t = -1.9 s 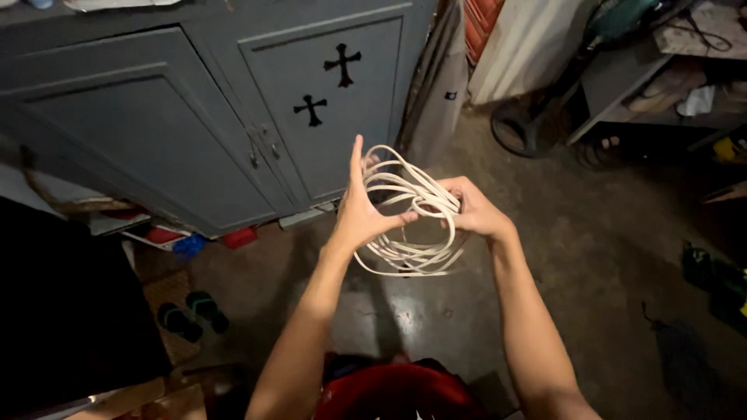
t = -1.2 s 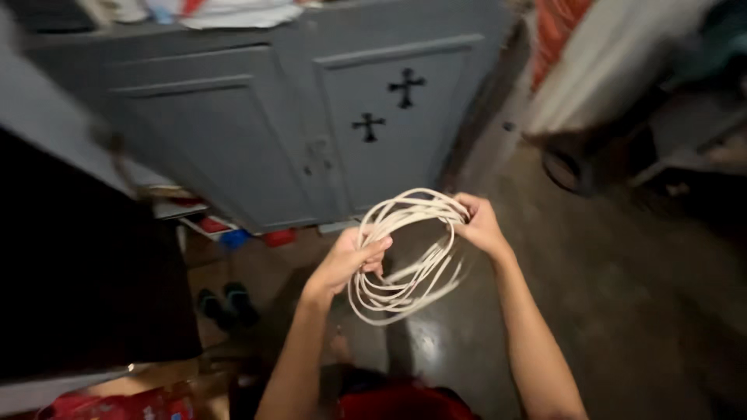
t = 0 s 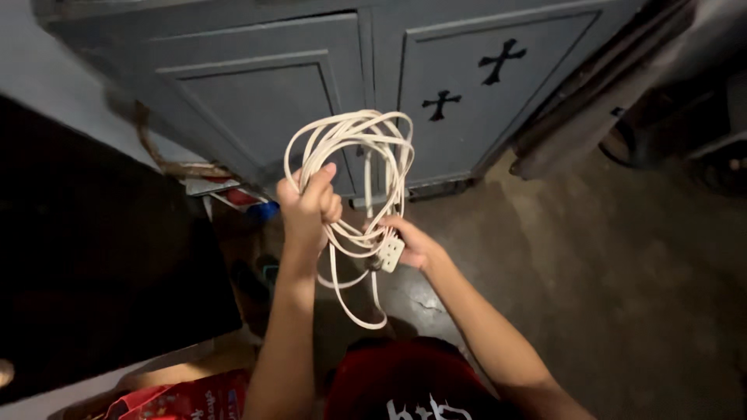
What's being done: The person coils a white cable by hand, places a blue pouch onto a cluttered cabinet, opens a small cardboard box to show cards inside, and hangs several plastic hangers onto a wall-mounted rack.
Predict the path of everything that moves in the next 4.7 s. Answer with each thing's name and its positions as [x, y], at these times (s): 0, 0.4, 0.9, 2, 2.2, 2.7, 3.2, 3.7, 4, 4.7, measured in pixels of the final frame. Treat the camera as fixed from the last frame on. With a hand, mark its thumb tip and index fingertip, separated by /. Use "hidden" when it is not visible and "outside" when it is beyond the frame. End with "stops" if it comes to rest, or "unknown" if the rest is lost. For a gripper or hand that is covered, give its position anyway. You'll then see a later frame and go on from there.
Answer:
coiled white extension cable: [353, 187] [386, 172] [420, 123] [420, 188] [421, 189] [385, 202] [377, 205] [360, 189] [369, 158] outside
left hand: [328, 166]/[318, 190] [341, 177]/[336, 186] [375, 222]/[375, 211] [386, 189]/[380, 178] [392, 188]/[393, 193] [360, 191]/[344, 203] [356, 202]/[341, 216] [328, 152]/[326, 161] [342, 125]/[336, 141] outside
right hand: [381, 220]/[367, 225] [433, 192]/[432, 191] [470, 151]/[471, 150] [459, 229]/[465, 223] [459, 226]/[463, 218] [460, 220]/[450, 218] [462, 172]/[444, 137] [411, 205]/[402, 158] [356, 189]/[424, 133] outside

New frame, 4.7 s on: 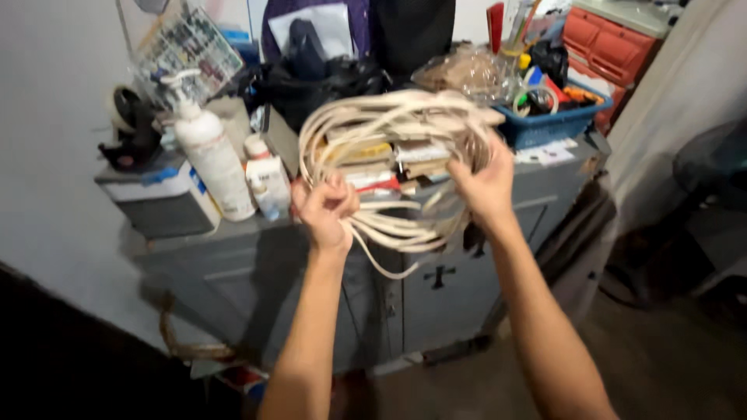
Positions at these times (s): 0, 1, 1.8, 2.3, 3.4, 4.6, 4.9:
coiled white extension cable: [394, 169] [390, 64] [393, 55] [389, 55] [391, 37] stops
navy blue zippered pouch: [306, 49] [306, 49] [306, 49] [302, 42] [328, 114] [357, 119] [351, 124]
black leather bag with strap: [315, 89] [315, 89] [315, 89] [315, 89] [304, 46] [296, 30] [296, 44]
left hand: [334, 184]/[331, 193] [356, 88]/[361, 89] [333, 38]/[320, 57] [294, 38]/[281, 43] [307, 101]/[308, 101] [334, 90]/[338, 89] [336, 97]/[338, 98]
right hand: [450, 161]/[458, 134] [394, 48]/[384, 36] [386, 113]/[372, 45] [376, 105]/[376, 52] [343, 16]/[335, 7] [326, 30]/[318, 17] [323, 50]/[313, 40]

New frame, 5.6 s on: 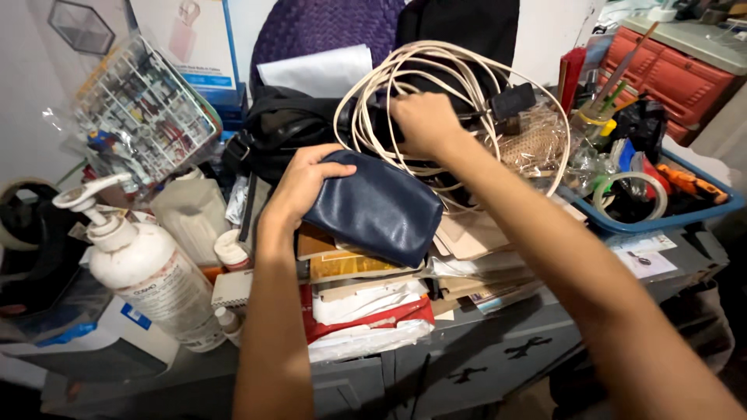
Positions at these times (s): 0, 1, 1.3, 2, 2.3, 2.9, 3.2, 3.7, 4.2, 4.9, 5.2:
navy blue zippered pouch: [373, 207] [364, 164] [377, 195] [439, 340] outside outside outside outside outside outside outside
black leather bag with strap: [313, 126] [306, 145] [306, 145] [306, 145] [306, 145] hidden hidden hidden hidden hidden hidden
left hand: [351, 169]/[357, 162] [332, 132]/[323, 146] [348, 167]/[333, 169] [422, 342]/[399, 276] outside outside outside outside outside outside outside
right hand: [396, 145]/[399, 121] [406, 106]/[416, 106] [398, 188]/[415, 152] [475, 335]/[475, 298] outside/[546, 405] outside outside outside outside outside outside

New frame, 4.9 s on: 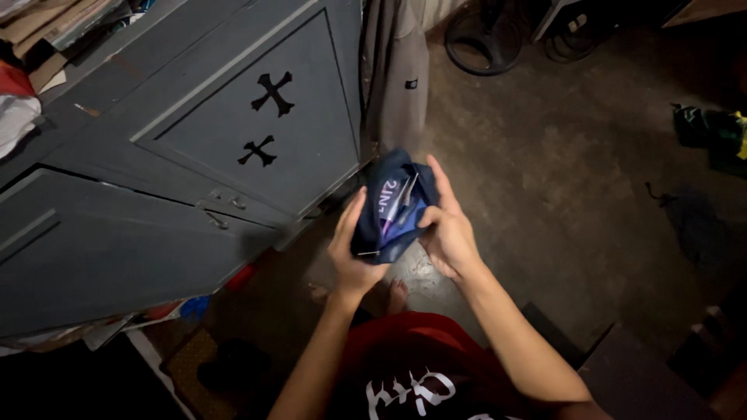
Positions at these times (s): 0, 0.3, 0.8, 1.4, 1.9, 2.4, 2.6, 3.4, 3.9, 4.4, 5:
navy blue zippered pouch: [392, 208] [383, 205] [382, 204] [371, 223] [380, 238] [368, 239] [381, 252] [379, 260] [317, 239] [163, 185] outside
left hand: [403, 237]/[359, 194] [381, 235]/[362, 205] [374, 233]/[367, 222] [347, 236]/[339, 212] [348, 246]/[345, 240] [339, 247]/[334, 243] [346, 256]/[350, 245] [348, 245]/[350, 236] [261, 228]/[269, 224] [51, 239]/[64, 203] outside
right hand: [421, 222]/[428, 158] [407, 197]/[415, 167] [397, 198]/[408, 187] [413, 230]/[401, 226] [424, 208]/[415, 202] [394, 246]/[388, 223] [389, 259]/[336, 209] [350, 229]/[336, 222] [375, 213]/[369, 204] [209, 162]/[183, 120] outside

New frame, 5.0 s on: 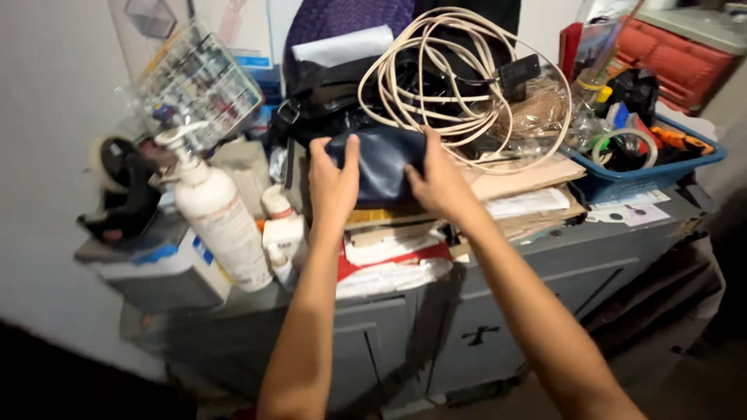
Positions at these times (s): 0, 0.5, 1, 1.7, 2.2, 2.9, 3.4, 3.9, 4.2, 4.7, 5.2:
navy blue zippered pouch: [379, 166] [378, 142] [379, 150] [381, 157] [381, 157] [381, 157] [381, 157] hidden hidden hidden hidden
left hand: [354, 135]/[330, 136] [361, 122]/[333, 125] [390, 169]/[321, 123] [413, 263]/[366, 224] [410, 372]/[406, 368] [492, 366]/[489, 366] outside outside outside outside outside
right hand: [406, 167]/[423, 128] [382, 159]/[407, 98] [399, 175]/[435, 115] [453, 242]/[457, 230] [460, 379]/[469, 393] [510, 383]/[507, 406] outside outside outside outside outside

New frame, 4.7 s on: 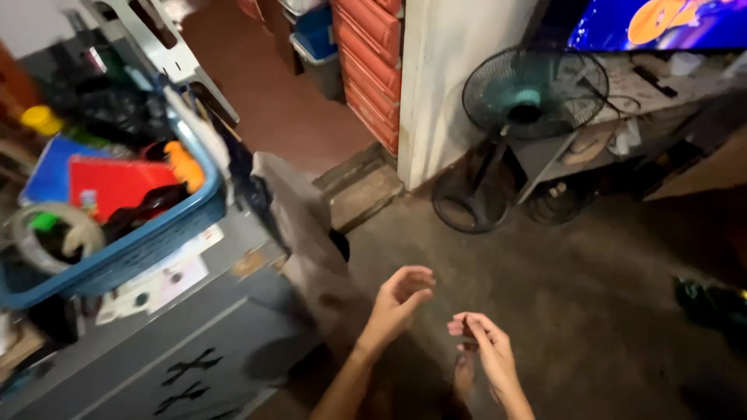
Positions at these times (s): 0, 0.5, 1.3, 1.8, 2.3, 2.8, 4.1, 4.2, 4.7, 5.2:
left hand: [429, 293]/[429, 275] [467, 213]/[461, 200] [360, 123]/[359, 117] [341, 95]/[339, 93] [312, 36]/[311, 36] [249, 36]/[254, 39] outside outside outside outside
right hand: [474, 318]/[457, 316] [534, 202]/[520, 205] [415, 118]/[407, 123] [379, 87]/[372, 93] [344, 33]/[340, 38] [303, 16]/[301, 22] outside outside outside outside

